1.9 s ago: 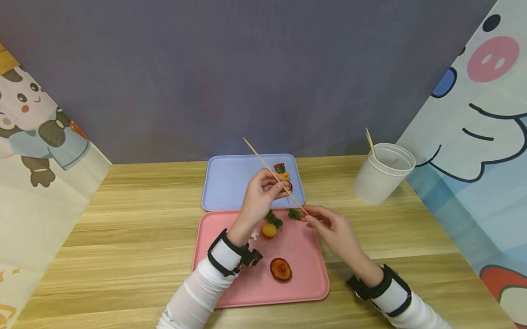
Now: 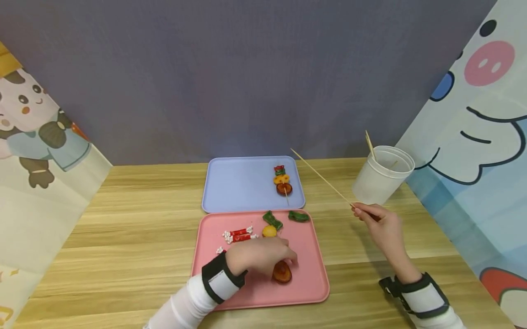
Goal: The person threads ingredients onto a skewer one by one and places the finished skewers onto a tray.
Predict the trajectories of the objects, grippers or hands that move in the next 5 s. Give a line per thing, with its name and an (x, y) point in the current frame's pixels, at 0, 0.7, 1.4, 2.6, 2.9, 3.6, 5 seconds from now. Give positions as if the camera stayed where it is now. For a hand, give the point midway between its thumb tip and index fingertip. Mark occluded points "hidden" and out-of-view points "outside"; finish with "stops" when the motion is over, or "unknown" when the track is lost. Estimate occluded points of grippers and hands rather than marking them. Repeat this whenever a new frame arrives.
wooden skewer: (324, 179) (324, 178) (306, 173) (284, 180) (283, 187) (277, 191) (278, 190)
round brown toy mushroom: (282, 272) (282, 271) (264, 225) (234, 173) (226, 168) (228, 168) (240, 170)
left hand: (286, 273) (283, 274) (267, 230) (241, 174) (233, 168) (233, 168) (243, 171)
right hand: (359, 209) (358, 208) (346, 199) (329, 206) (327, 210) (325, 212) (324, 213)

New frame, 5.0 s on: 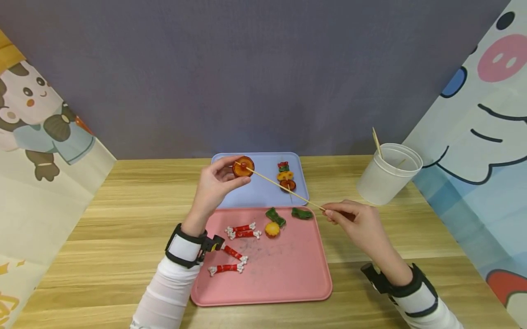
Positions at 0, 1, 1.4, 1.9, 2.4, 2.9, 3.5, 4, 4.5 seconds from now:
round brown toy mushroom: (243, 167) (270, 184) (280, 192) (285, 197) (285, 199) (285, 199) (286, 198) (290, 196) (303, 196)
left hand: (246, 168) (273, 186) (284, 194) (289, 199) (291, 201) (292, 201) (292, 200) (289, 201) (283, 218)
right hand: (328, 212) (321, 215) (317, 216) (312, 215) (311, 216) (310, 216) (310, 216) (316, 213) (329, 212)

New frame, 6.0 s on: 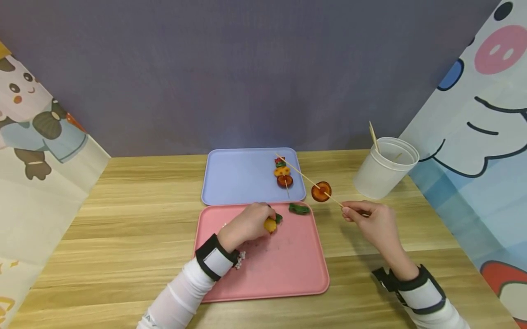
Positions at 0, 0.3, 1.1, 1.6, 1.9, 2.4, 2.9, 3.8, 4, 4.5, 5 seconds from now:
wooden skewer: (310, 181) (312, 181) (303, 176) (298, 172) (292, 166) (284, 166) (279, 170) (275, 178) stops
round brown toy mushroom: (321, 191) (321, 191) (314, 187) (310, 183) (305, 178) (299, 178) (296, 182) (294, 190) stops
yellow toy corn piece: (270, 225) (271, 225) (268, 211) (265, 189) (257, 178) (243, 168) (231, 157) (213, 148) stops
left hand: (273, 229) (274, 230) (274, 214) (270, 191) (259, 174) (241, 165) (226, 155) (207, 145) (209, 146) stops
right hand: (347, 208) (347, 208) (340, 203) (336, 199) (331, 194) (326, 194) (325, 197) (324, 205) stops

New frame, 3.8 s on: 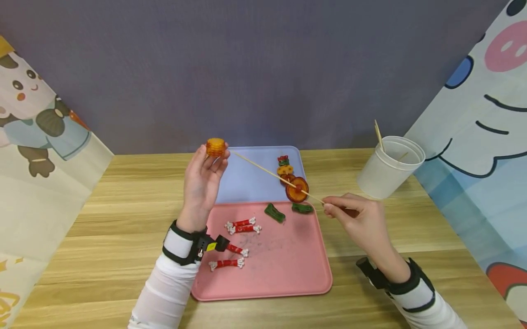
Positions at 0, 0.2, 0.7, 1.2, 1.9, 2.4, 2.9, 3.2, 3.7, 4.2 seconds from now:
yellow toy corn piece: (216, 147) (217, 146) (221, 147) (219, 148) (216, 149) (222, 151) (228, 151) (232, 155) (246, 163) (265, 174)
left hand: (209, 144) (212, 144) (217, 146) (216, 146) (214, 145) (218, 146) (223, 150) (227, 153) (244, 161) (263, 173)

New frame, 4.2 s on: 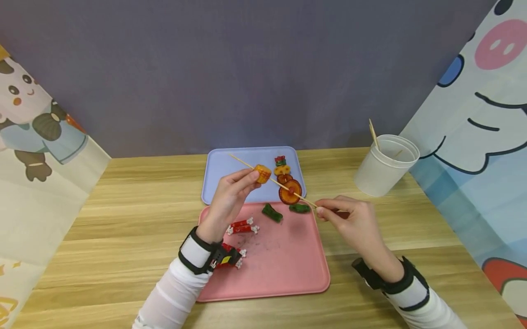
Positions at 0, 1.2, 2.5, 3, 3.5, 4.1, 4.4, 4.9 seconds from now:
wooden skewer: (274, 181) (276, 184) (308, 178) (325, 178) (327, 179) (328, 179) (327, 179) (318, 180)
round brown toy mushroom: (290, 192) (290, 193) (322, 188) (334, 187) (337, 188) (337, 188) (336, 188) (327, 189)
yellow toy corn piece: (262, 174) (275, 184) (308, 178) (321, 176) (324, 176) (324, 177) (323, 177) (314, 178)
green toy pepper piece: (272, 213) (272, 213) (272, 213) (272, 213) (273, 214) (273, 214) (272, 211) (265, 194)
left hand: (259, 173) (272, 183) (271, 203) (275, 211) (273, 213) (272, 214) (271, 213) (264, 196)
right hand: (320, 209) (319, 208) (349, 203) (361, 203) (363, 205) (363, 205) (361, 205) (355, 205)

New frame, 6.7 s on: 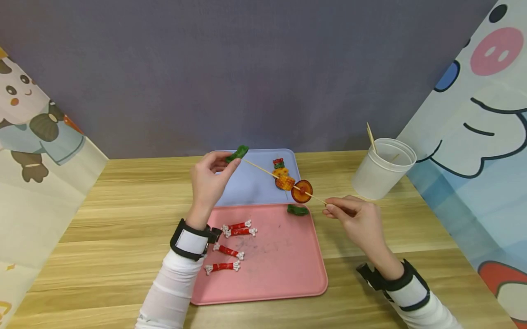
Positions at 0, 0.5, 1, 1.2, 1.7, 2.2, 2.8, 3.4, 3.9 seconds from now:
green toy pepper piece: (237, 154) (238, 155) (240, 157) (240, 158) (241, 160) (243, 161) (257, 168) (270, 177) (270, 177)
left hand: (236, 158) (236, 159) (241, 162) (242, 163) (243, 164) (245, 165) (259, 172) (271, 182) (272, 182)
right hand: (330, 205) (331, 205) (329, 206) (328, 209) (325, 209) (325, 210) (322, 212) (320, 215) (319, 218)

